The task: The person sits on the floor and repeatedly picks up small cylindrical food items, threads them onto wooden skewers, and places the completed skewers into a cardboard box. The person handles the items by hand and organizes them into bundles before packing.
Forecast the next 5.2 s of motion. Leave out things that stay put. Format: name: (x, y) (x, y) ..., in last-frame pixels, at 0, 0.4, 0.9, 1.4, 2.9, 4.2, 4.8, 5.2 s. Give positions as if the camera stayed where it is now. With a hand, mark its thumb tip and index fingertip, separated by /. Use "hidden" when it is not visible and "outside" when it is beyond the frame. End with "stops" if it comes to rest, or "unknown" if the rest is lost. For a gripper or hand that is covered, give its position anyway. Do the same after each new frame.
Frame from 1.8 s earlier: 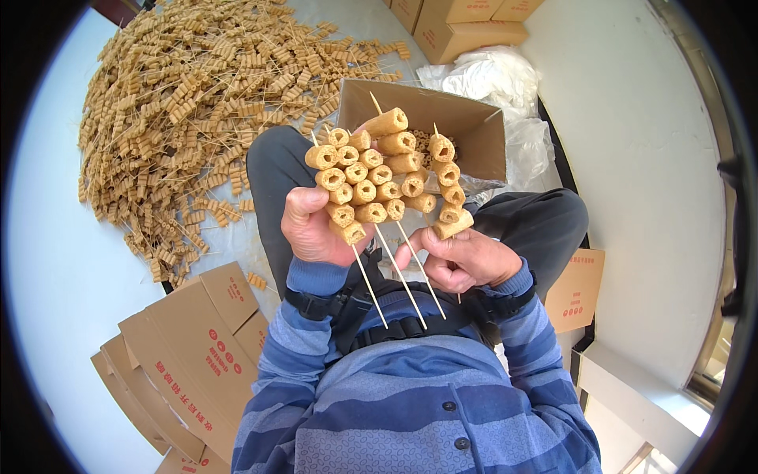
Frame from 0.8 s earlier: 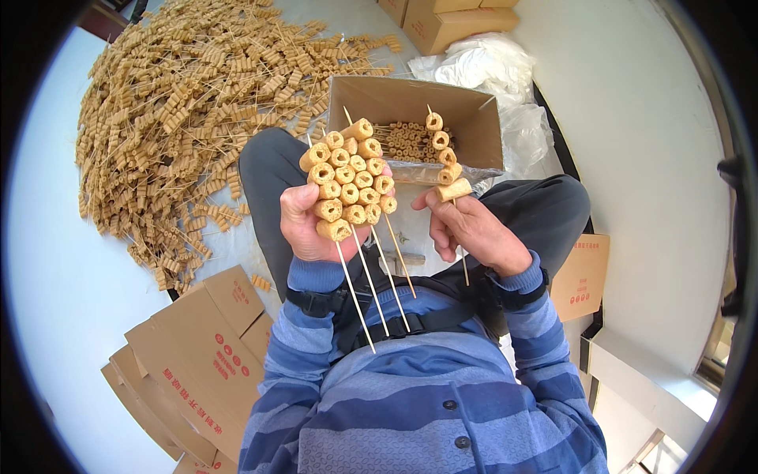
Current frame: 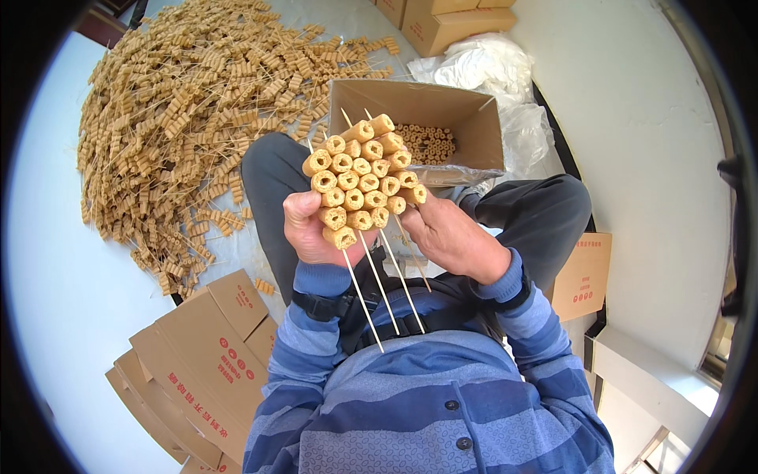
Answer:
bundle of skewered food rolls: (354, 184) (346, 181) (366, 157) (404, 113) (339, 93) (332, 108) (340, 102) (359, 92)
left hand: (313, 193)/(357, 138) (306, 189)/(358, 127) (310, 201)/(332, 155) (355, 172)/(368, 142) (238, 110)/(231, 103) (251, 113)/(265, 82) (267, 102)/(274, 80) (337, 100)/(350, 83)
right hand: (405, 208)/(408, 191) (397, 228)/(396, 210) (332, 231)/(362, 157) (367, 202)/(406, 132) (396, 163)/(393, 126) (373, 185)/(364, 157) (365, 171)/(360, 159) (374, 153)/(368, 148)

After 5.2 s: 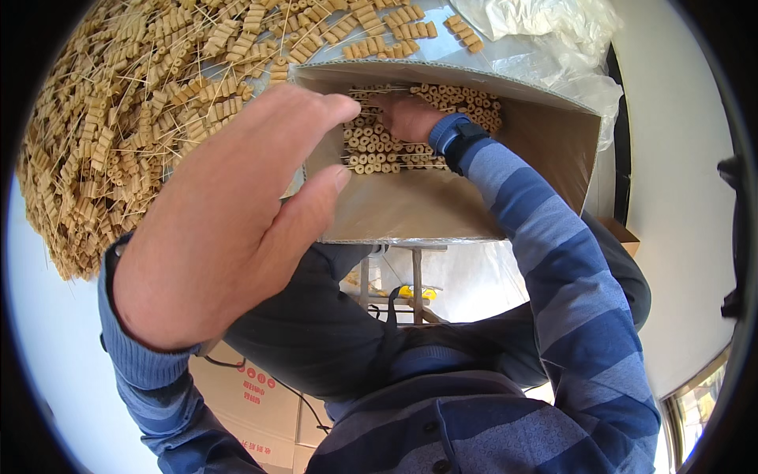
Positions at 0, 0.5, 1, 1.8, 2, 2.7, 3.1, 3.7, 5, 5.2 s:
small bunch of skewered food rolls: hidden hidden hidden hidden hidden hidden hidden hidden (69, 190) (61, 286)
single skewer of food rolls: hidden hidden hidden hidden hidden hidden hidden hidden (252, 288) (352, 441)
left hand: (316, 181)/(343, 111) (354, 85)/(358, 31) (344, 70)/(343, 24) (358, 59)/(355, 22) (363, 51)/(333, 37) (204, 42)/(204, 18) (212, 212)/(220, 200) (187, 109)/(201, 128) (99, 200)/(130, 213) (167, 355)/(231, 364)
right hand: (386, 120)/(377, 107) (406, 150)/(411, 152) (387, 147)/(384, 152) (395, 131)/(381, 123) (387, 126)/(378, 122) (396, 118)/(385, 110) (461, 134)/(456, 123) (506, 189)/(499, 176) (460, 247)/(446, 225) (291, 341)/(260, 292)

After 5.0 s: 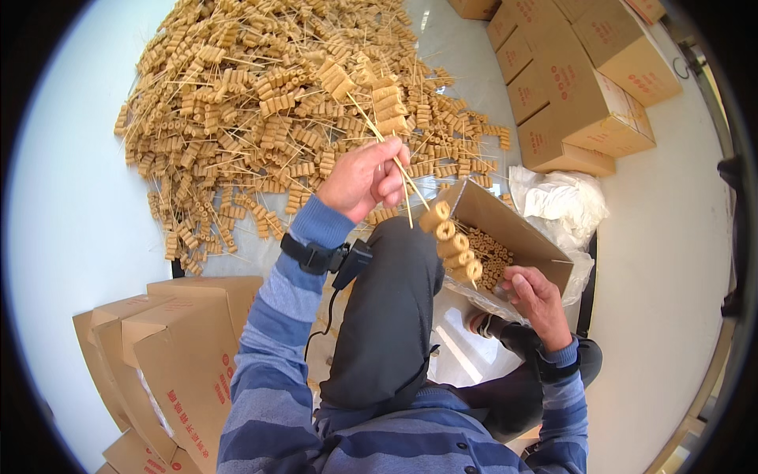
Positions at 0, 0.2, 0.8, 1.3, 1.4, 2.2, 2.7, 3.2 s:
small bunch of skewered food rolls: (377, 109) (446, 147) (537, 240) (619, 251) (591, 258) (539, 263) (553, 250) (530, 234)
single skewer of food rolls: (451, 243) (468, 355) (453, 425) (480, 399) (497, 337) (533, 277) hidden hidden
left hand: (392, 139)/(403, 165) (453, 221)/(452, 256) (490, 340)/(478, 360) (480, 333)/(476, 343) (490, 328)/(484, 318) (487, 365)/(507, 347) (302, 216)/(304, 213) (339, 226)/(334, 239)
right hand: (516, 278)/(506, 274) (487, 256)/(470, 240) (507, 304)/(481, 303) (595, 280)/(576, 274) (574, 296)/(552, 294) (532, 304)/(514, 307) (543, 289)/(531, 296) (528, 285)/(512, 295)

